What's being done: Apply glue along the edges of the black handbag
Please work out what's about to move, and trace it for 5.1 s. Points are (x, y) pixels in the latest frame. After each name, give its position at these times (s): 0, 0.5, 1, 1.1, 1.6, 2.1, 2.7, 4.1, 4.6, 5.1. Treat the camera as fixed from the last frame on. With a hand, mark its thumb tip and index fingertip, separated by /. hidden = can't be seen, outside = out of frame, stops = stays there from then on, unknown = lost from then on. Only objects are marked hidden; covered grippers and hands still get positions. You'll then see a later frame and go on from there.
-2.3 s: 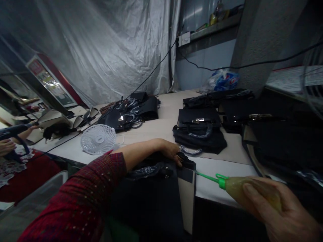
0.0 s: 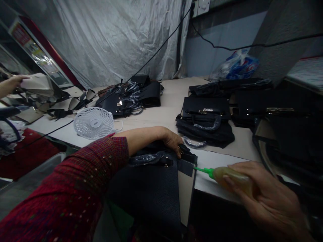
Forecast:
black handbag: (154, 185) (154, 185) (154, 185) (154, 185) (153, 186) (153, 187) (154, 187) (152, 179) (165, 143) (169, 146)
glue bottle with green nozzle: (230, 179) (232, 181) (235, 184) (236, 183) (235, 188) (235, 197) (234, 200) hidden hidden (271, 192)
left hand: (179, 160)/(184, 158) (179, 159)/(182, 157) (179, 160)/(182, 158) (179, 159)/(183, 158) (179, 160)/(185, 157) (179, 159)/(184, 158) (179, 159)/(182, 155) (173, 149)/(172, 148) (179, 123)/(177, 122) (187, 124)/(185, 121)
right hand: (229, 181)/(228, 176) (229, 180)/(228, 174) (230, 181)/(229, 176) (233, 182)/(230, 175) (232, 186)/(229, 178) (231, 196)/(226, 186) (235, 207)/(228, 195) unknown

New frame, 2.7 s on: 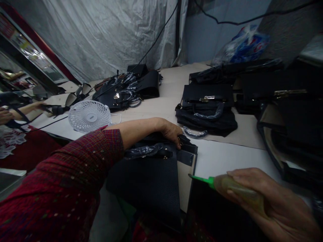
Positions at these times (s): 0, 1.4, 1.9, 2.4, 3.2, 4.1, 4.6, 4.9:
black handbag: (154, 178) (151, 171) (162, 134) (168, 137) (168, 142) (168, 147) (167, 151) (165, 152)
glue bottle with green nozzle: (235, 190) hidden hidden (275, 180) (237, 159) (236, 163) (234, 166) (234, 167)
left hand: (179, 150)/(182, 146) (172, 140)/(171, 140) (177, 112)/(175, 111) (186, 113)/(184, 110) (188, 114)/(191, 110) (187, 122)/(187, 117) (187, 125)/(185, 121) (184, 126)/(184, 122)

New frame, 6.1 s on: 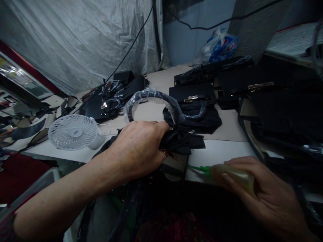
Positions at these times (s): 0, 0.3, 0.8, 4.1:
black handbag: (149, 176) (149, 178) (151, 179) (163, 184)
glue bottle with green nozzle: (228, 177) (226, 183) (234, 186) hidden
left hand: (158, 146)/(163, 139) (158, 149)/(163, 140) (155, 151)/(158, 148) (158, 167)/(166, 170)
right hand: (228, 176)/(225, 171) (224, 178)/(224, 177) (229, 178)/(229, 175) unknown

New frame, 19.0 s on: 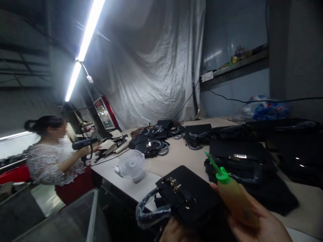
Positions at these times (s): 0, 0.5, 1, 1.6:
black handbag: hidden hidden (194, 204) (182, 203)
glue bottle with green nozzle: hidden hidden (228, 190) (216, 194)

